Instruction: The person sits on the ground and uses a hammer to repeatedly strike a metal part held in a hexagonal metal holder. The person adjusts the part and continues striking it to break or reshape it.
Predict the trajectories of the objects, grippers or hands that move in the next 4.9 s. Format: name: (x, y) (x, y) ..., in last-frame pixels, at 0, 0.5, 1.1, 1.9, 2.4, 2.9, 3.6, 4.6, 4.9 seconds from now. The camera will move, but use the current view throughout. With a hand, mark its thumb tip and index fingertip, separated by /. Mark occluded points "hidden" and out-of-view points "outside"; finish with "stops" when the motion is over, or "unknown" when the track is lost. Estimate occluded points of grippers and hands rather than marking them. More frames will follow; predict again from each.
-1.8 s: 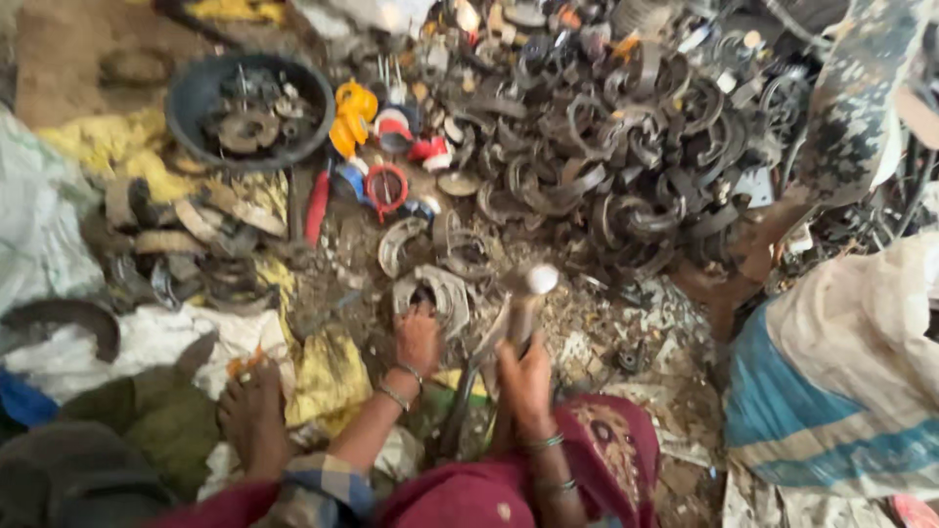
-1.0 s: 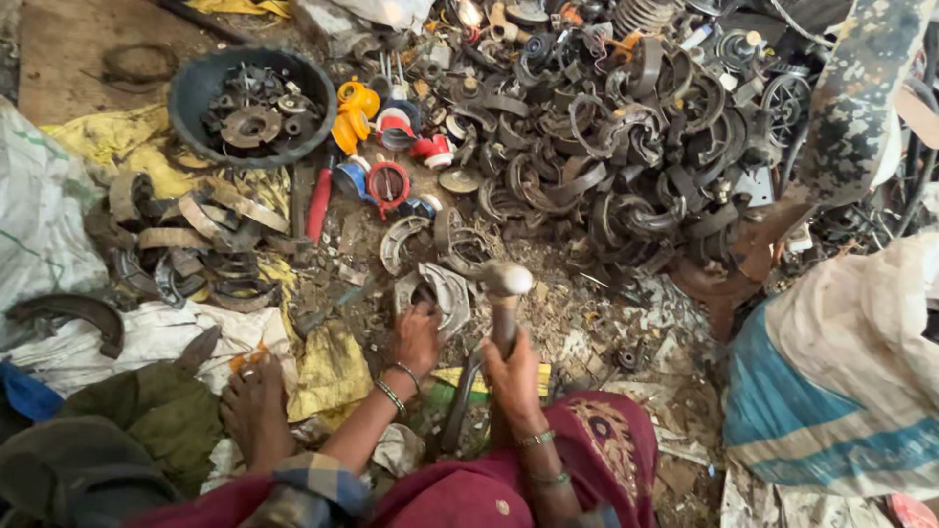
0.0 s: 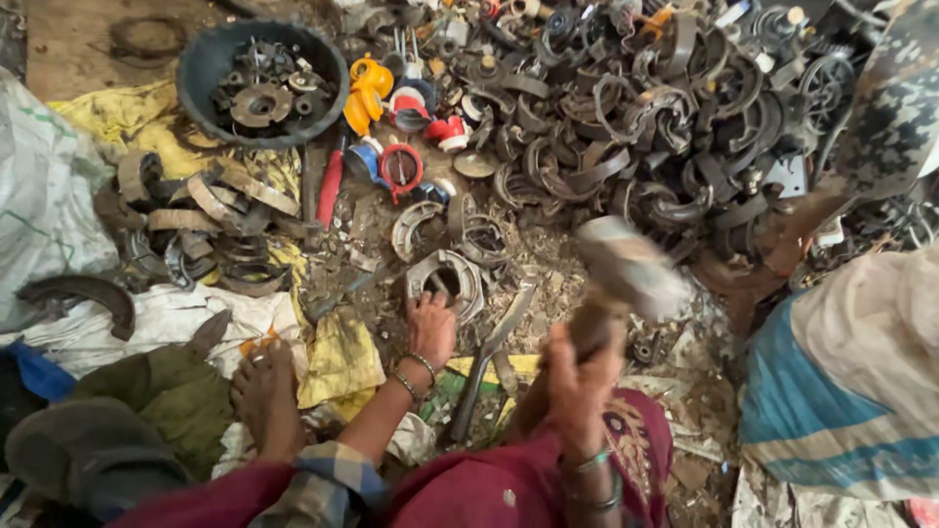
wooden-handled sledge hammer: (602, 308) (502, 326) (491, 328) (516, 324) (556, 299) (587, 313) (620, 322) (552, 308) (525, 310)
left hand: (453, 331)/(451, 323) (444, 323)/(445, 318) (447, 323)/(446, 318) (437, 306)/(439, 306) (449, 326)/(447, 329) (451, 327)/(449, 318) stops
right hand: (559, 327)/(577, 315) (482, 351)/(501, 336) (480, 354)/(501, 338) (498, 341)/(512, 331) (526, 320)/(549, 303) (546, 328)/(567, 310) (572, 334)/(594, 321) (520, 318)/(532, 305) (506, 339)/(519, 332)

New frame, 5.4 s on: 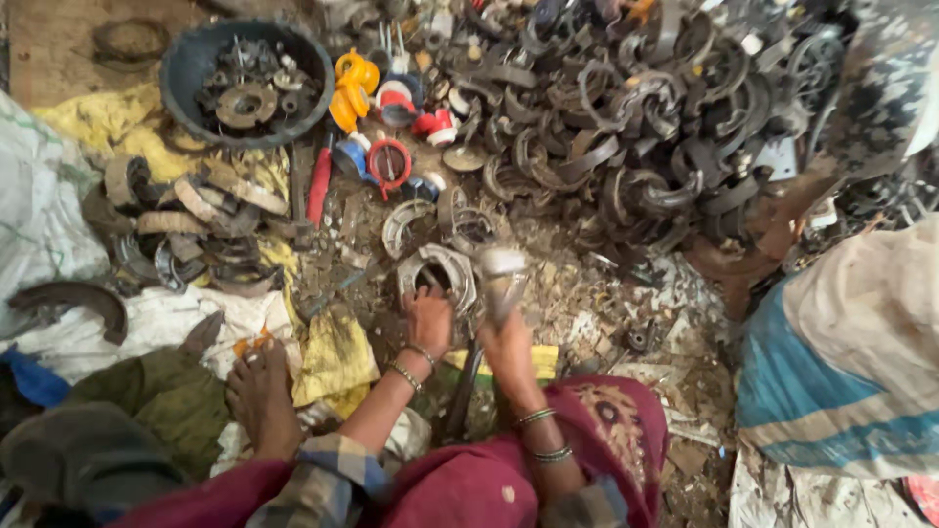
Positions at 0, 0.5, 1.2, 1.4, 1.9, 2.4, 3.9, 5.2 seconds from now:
wooden-handled sledge hammer: (500, 298) (510, 315) (504, 318) (508, 321) (499, 324) (483, 318) (498, 327) (482, 314)
left hand: (444, 312)/(442, 314) (435, 301)/(430, 284) (448, 310)/(443, 296) (454, 321)/(454, 302) (449, 296)/(446, 296) (447, 311)/(448, 307) (444, 319)/(445, 313) (444, 322)/(444, 318)
right hand: (486, 325)/(504, 312) (495, 330)/(505, 324) (485, 337)/(495, 336) (492, 342)/(500, 344) (482, 338)/(498, 331) (473, 338)/(493, 325) (480, 341)/(497, 332) (478, 334)/(502, 317)

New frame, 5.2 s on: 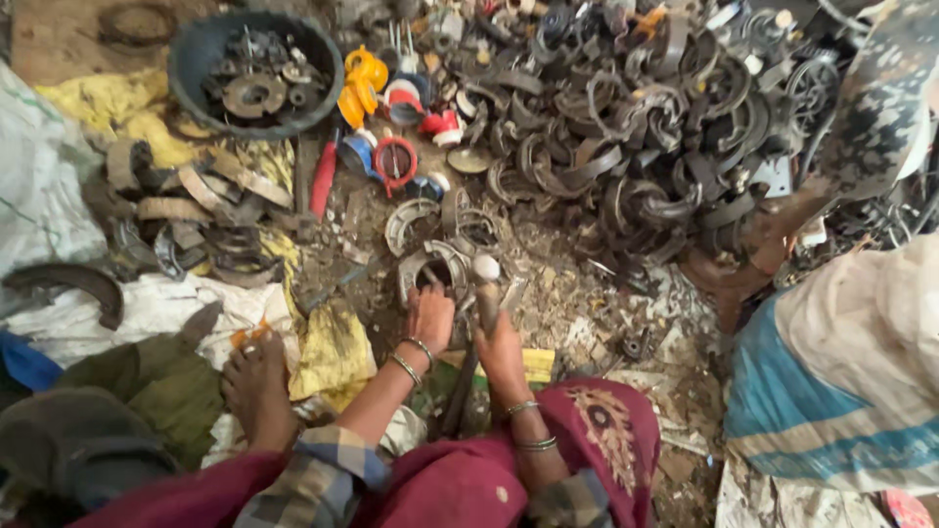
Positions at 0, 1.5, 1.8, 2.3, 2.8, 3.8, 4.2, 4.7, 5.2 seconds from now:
wooden-handled sledge hammer: (487, 304) (575, 304) (487, 318) (557, 283) (562, 335) (583, 342) stops
curved steel machete: (468, 367) (468, 367) (468, 367) (468, 367) (468, 367) (494, 343) (505, 331) (550, 325) (549, 285)
curved brake shoe with tan lining: (430, 277) (430, 276) (428, 270) (425, 274) (425, 274) (435, 277) (440, 272) (455, 277) (453, 280)
left hand: (446, 310)/(446, 307) (450, 296)/(449, 296) (447, 297)/(446, 297) (441, 299)/(442, 288) (453, 297)/(442, 281) (414, 291)/(410, 276) (444, 281)/(422, 275) (441, 286)/(439, 275) (451, 292)/(443, 272)
right hand: (483, 323)/(507, 307) (542, 321)/(558, 309) (479, 335)/(497, 323) (538, 300)/(551, 292) (549, 314)/(551, 318) (468, 351)/(489, 355) (487, 332)/(487, 345) (532, 328)/(518, 329) (500, 342)/(519, 323)

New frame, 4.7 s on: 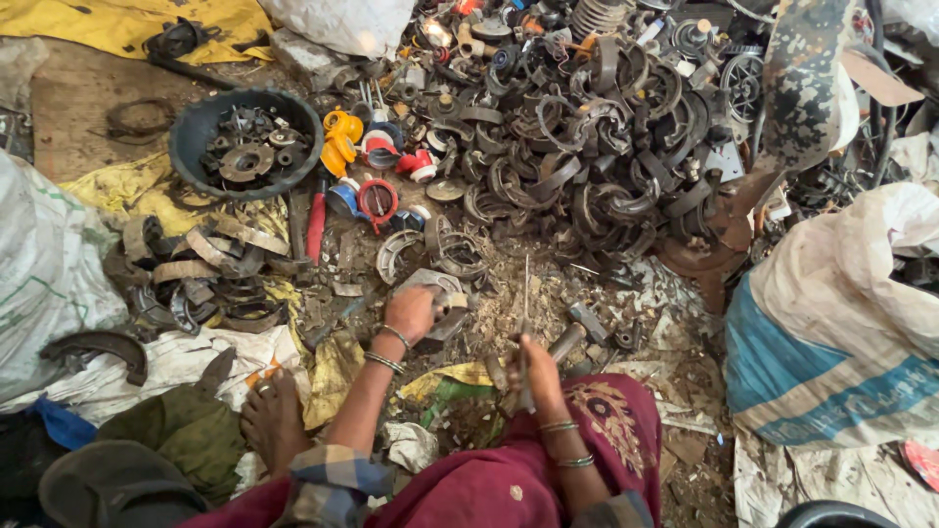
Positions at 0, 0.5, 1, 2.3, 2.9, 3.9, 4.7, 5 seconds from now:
curved steel machete: (525, 326) (512, 284) (561, 311) (447, 289) (512, 251) (482, 241) (463, 242) (507, 245)
right hand: (524, 338)/(510, 342) (495, 356)/(511, 336) (552, 331)/(551, 336) (486, 360)/(501, 331) (511, 337)/(520, 331) (512, 335)/(533, 317) (504, 348)/(521, 336) (525, 335)/(545, 321)

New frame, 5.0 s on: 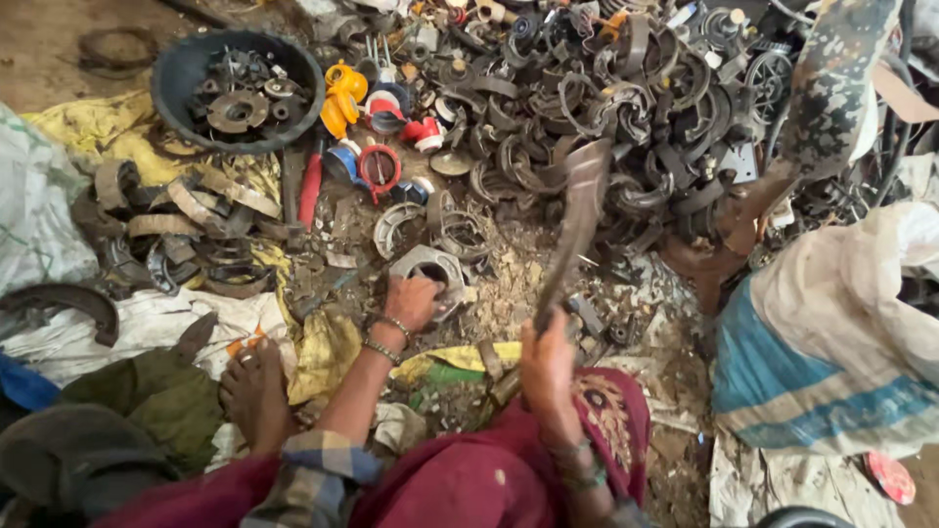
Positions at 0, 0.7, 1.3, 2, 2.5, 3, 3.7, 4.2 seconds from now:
curved steel machete: (571, 246) (568, 238) (540, 296) (512, 329) (514, 328) (512, 330) (496, 299) (613, 272)
curved brake shoe with tan lining: (452, 295) (448, 290) (442, 295) (441, 266) (452, 280) (450, 261) stops
left hand: (436, 303)/(442, 291) (434, 303)/(425, 292) (432, 311)/(420, 297) (459, 269)/(456, 252) (443, 265)/(441, 260) (433, 258)/(434, 258) (456, 269)/(448, 267) (449, 266)/(439, 264)
right hand: (530, 330)/(550, 318) (519, 330)/(530, 323) (516, 350)/(529, 346) (498, 347)/(498, 352) (505, 347)/(500, 351) (500, 352)/(499, 352) (490, 355)/(502, 336) (528, 331)/(542, 321)

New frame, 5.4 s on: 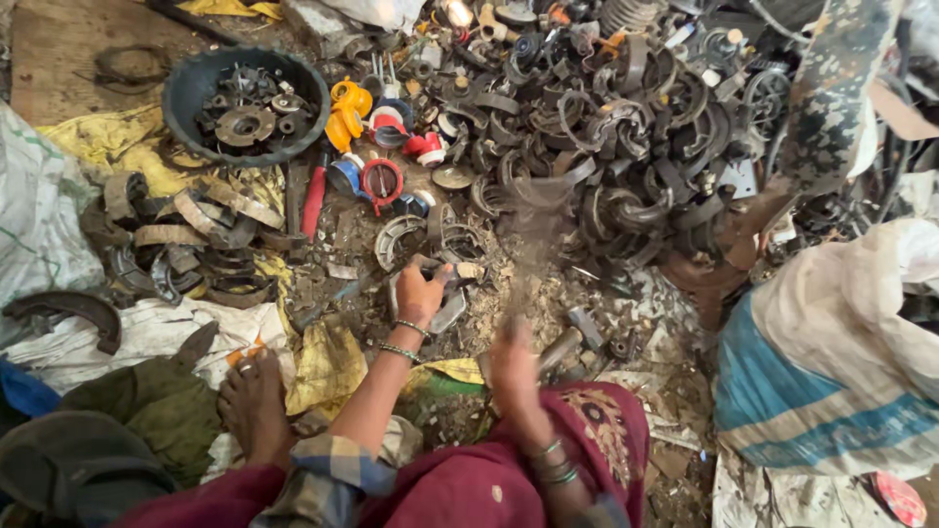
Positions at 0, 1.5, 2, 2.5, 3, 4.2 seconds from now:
curved steel machete: (530, 264) (618, 253) (508, 263) (488, 296) (524, 257) (598, 256)
right hand: (492, 337)/(508, 329) (556, 333)/(572, 324) (495, 348)/(513, 333) (479, 351)/(494, 339) (495, 328)/(505, 324) (509, 322)/(521, 315)

